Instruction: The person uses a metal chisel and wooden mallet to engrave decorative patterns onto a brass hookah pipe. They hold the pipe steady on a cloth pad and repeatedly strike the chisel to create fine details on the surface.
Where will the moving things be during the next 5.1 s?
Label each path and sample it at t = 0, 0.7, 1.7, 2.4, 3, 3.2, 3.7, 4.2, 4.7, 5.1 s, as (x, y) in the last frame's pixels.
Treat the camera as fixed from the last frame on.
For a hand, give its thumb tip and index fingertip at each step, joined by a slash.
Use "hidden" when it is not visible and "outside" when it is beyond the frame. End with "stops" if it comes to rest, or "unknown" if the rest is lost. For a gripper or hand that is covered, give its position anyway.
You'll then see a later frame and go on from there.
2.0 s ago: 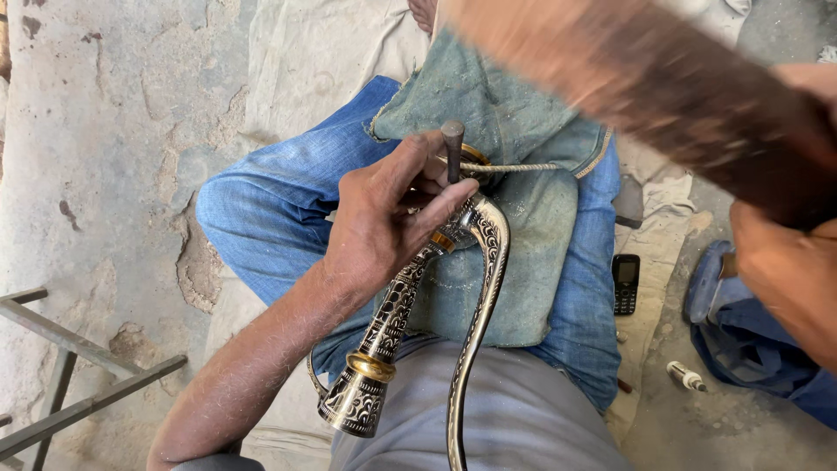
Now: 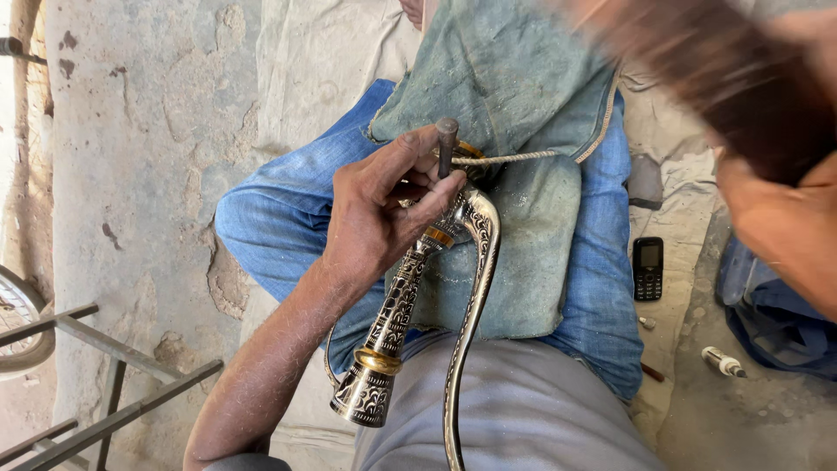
metal chisel: (446, 149) (445, 153) (454, 152) (429, 153) (460, 170) (459, 180) (460, 175) (461, 176) stops
wooden mallet stick: (726, 79) (737, 88) (658, 117) (747, 183) (660, 157) (632, 180) (624, 163) (704, 119) (623, 171) (678, 136)
left hand: (456, 184)/(445, 127) (456, 184)/(446, 130) (464, 190)/(450, 139) (444, 190)/(417, 168) (468, 206)/(459, 170) (464, 209)/(462, 159) (462, 207)/(459, 155) (461, 207)/(460, 160) stops
right hand: (714, 158)/(711, 126) (721, 159)/(706, 103) (725, 169)/(704, 95) (696, 188)/(735, 115) (708, 232)/(724, 191) (721, 215)/(722, 157) (697, 219)/(696, 162) (772, 193)/(741, 175) (700, 209)/(694, 155) (704, 228)/(702, 190)

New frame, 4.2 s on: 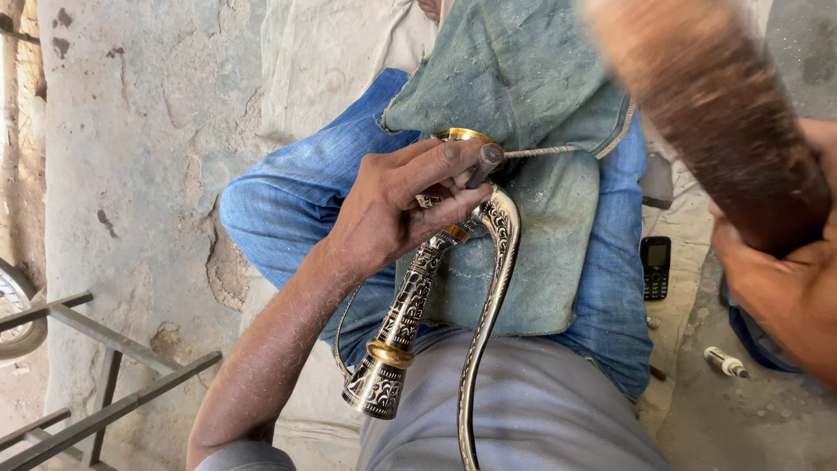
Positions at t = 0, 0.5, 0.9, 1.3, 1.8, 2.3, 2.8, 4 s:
metal chisel: (483, 169) (482, 173) (482, 175) (484, 177) (460, 171) (513, 218) (512, 214) (506, 201)
wooden mallet stick: (719, 118) (648, 167) (702, 134) (750, 132) (729, 202) (710, 251) (691, 270) outside
left hand: (481, 200)/(482, 152) (482, 202)/(486, 155) (481, 203)/(485, 157) (479, 202)/(486, 160) (460, 203)/(457, 171) (483, 232)/(524, 197) (490, 237)/(530, 192) (485, 222)/(523, 174)
right hand: (785, 194)/(754, 175) (726, 207)/(724, 153) (725, 227)/(726, 189) (715, 219)/(735, 178) (654, 274)/(678, 225) (645, 337)/(675, 301) (656, 326)/(704, 293) (717, 308)/(753, 297)

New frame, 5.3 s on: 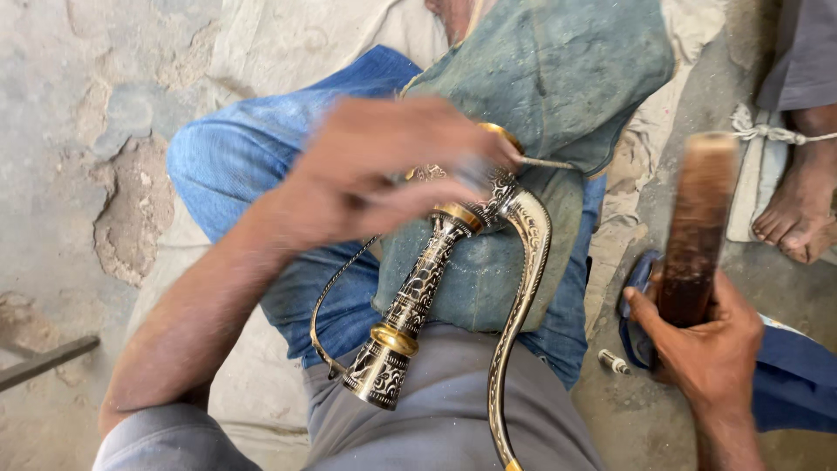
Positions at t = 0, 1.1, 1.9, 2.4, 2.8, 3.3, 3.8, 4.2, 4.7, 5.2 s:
metal chisel: (471, 173) (535, 161) (562, 209) (560, 221) (552, 170) (521, 163) (540, 198) (551, 186) (531, 187) (529, 204)
wooden mallet stick: (693, 242) (596, 263) (657, 274) (658, 302) (642, 266) (685, 229) (652, 218) (744, 262) (732, 281) (767, 283)
left hand: (469, 193)/(489, 151) (523, 193)/(544, 141) (532, 228)/(587, 201) (535, 232)/(584, 218) (542, 201)/(565, 159) (520, 199)/(511, 166) (523, 216)/(547, 179) (535, 212)/(562, 166) (521, 212)/(546, 163) (511, 219)/(543, 182)
right hand: (634, 300)/(657, 293) (563, 285)/(574, 266) (583, 288)/(600, 286) (591, 278)/(616, 273) (568, 291)/(590, 282) (661, 275)/(685, 260) (688, 269)/(708, 247) (687, 254)/(706, 247) (676, 269)/(705, 241) (694, 267)/(719, 259)

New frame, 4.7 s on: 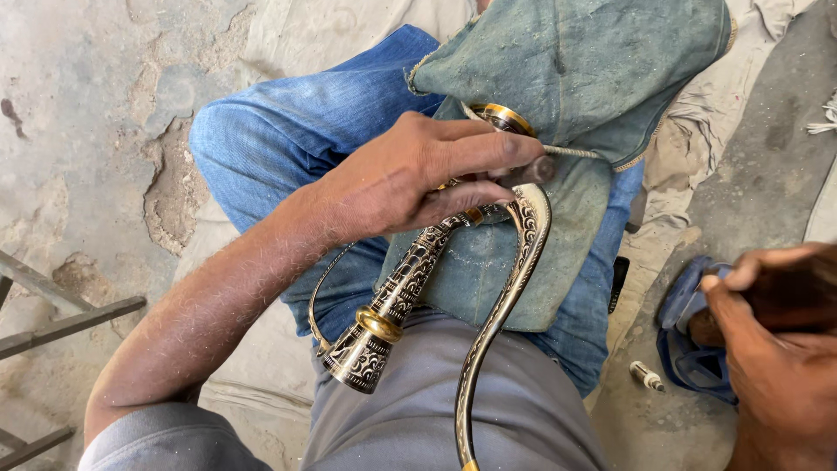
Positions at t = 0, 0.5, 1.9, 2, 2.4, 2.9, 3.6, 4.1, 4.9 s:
metal chisel: (526, 174) (525, 194) (479, 132) (476, 125) (487, 143) (486, 136) (490, 142) (499, 149) (510, 151)
wooden mallet stick: (785, 298) (828, 305) (713, 362) (716, 327) (824, 165) (641, 103) (738, 110) (776, 121) (786, 143)
left hand: (513, 202)/(544, 147) (504, 209)/(542, 169) (490, 166)/(482, 116) (494, 164)/(482, 113) (498, 172)/(489, 116) (497, 170)/(483, 129) (497, 181)/(495, 113) (499, 184)/(506, 121) (501, 187)/(523, 124)
right hand: (714, 278)/(754, 249) (734, 278)/(766, 270) (581, 290)/(620, 284) (596, 288)/(631, 271) (731, 235)/(741, 192) (804, 212)/(765, 146) (766, 199)/(748, 144) (737, 158)/(711, 102) (763, 178)/(739, 122)

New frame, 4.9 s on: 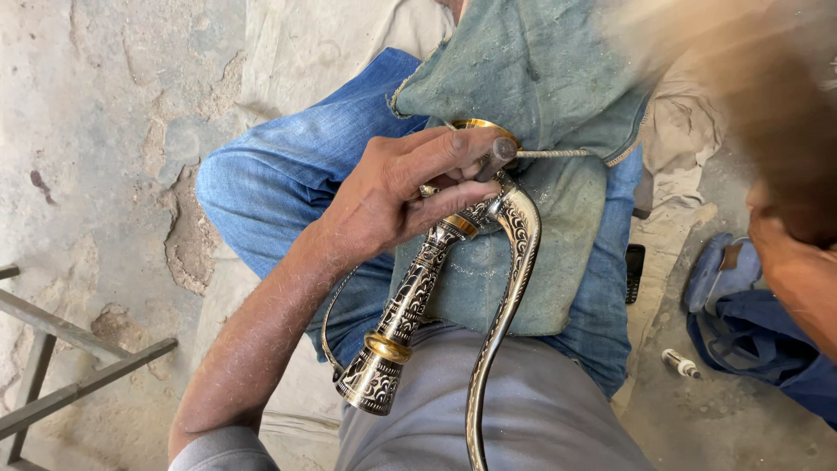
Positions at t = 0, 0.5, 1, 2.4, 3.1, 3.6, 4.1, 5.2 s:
metal chisel: (493, 162) (502, 168) (506, 171) (450, 146) (357, 385) (362, 365) (371, 330) hidden
wooden mallet stick: (772, 118) (798, 133) (690, 182) (657, 97) (633, 262) stops
engraved brass hookah pipe: (433, 256) (433, 256) (433, 256) (433, 256) (422, 246) (434, 243) (499, 243) hidden
left hand: (490, 197)/(502, 135) (490, 200)/(507, 138) (493, 196)/(505, 146) (469, 167)/(445, 129) (387, 389)/(385, 373) (382, 374)/(371, 361) (508, 323)/(418, 298) unknown
right hand: (755, 155)/(720, 102) (753, 163)/(722, 110) (769, 172)/(739, 120) outside/(810, 93) (613, 293)/(630, 273) (581, 311)/(582, 291) (510, 293)/(481, 265) unknown

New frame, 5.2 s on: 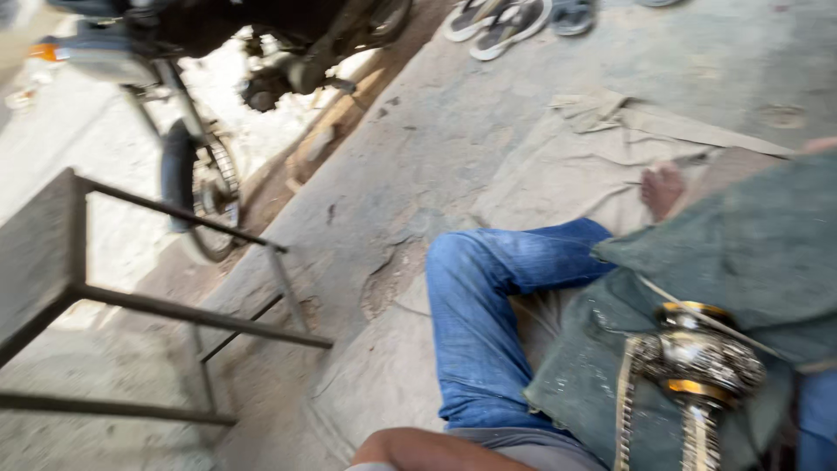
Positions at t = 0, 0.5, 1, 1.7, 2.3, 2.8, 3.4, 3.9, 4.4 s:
metal chisel: hidden hidden hidden (652, 278) (624, 274) (747, 351) (770, 398) (723, 347) (680, 299)
green cloth pad: (752, 249) (752, 249) (752, 249) (779, 287) (761, 290) (772, 305) stops

